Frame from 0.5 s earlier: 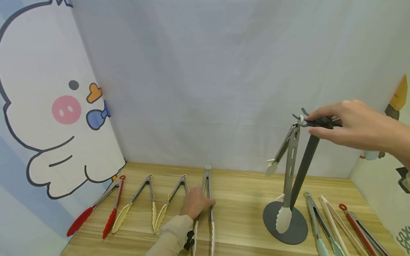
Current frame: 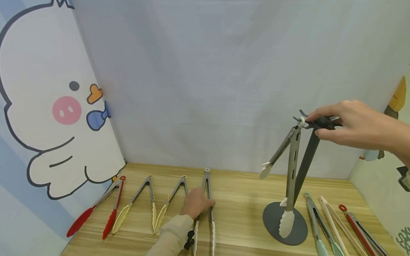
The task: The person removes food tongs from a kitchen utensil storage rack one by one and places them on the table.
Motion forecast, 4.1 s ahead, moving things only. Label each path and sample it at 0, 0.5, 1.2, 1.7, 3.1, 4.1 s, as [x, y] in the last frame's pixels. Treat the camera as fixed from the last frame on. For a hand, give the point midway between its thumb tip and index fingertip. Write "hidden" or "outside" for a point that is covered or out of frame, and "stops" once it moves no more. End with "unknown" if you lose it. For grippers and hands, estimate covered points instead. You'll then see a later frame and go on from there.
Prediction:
left hand: [206, 198] [208, 198] [221, 181] [236, 173] [274, 168] [281, 171]

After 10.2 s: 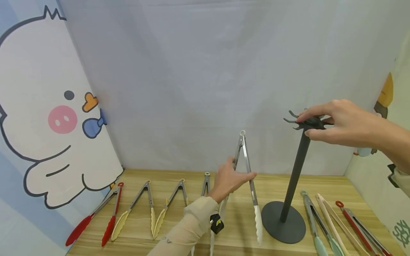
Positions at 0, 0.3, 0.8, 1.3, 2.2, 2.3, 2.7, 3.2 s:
slotted steel tongs with white tips: [242, 184] [241, 188] [241, 200] [243, 206] [244, 213] stops
left hand: [241, 164] [239, 167] [240, 178] [242, 185] [244, 192] stops

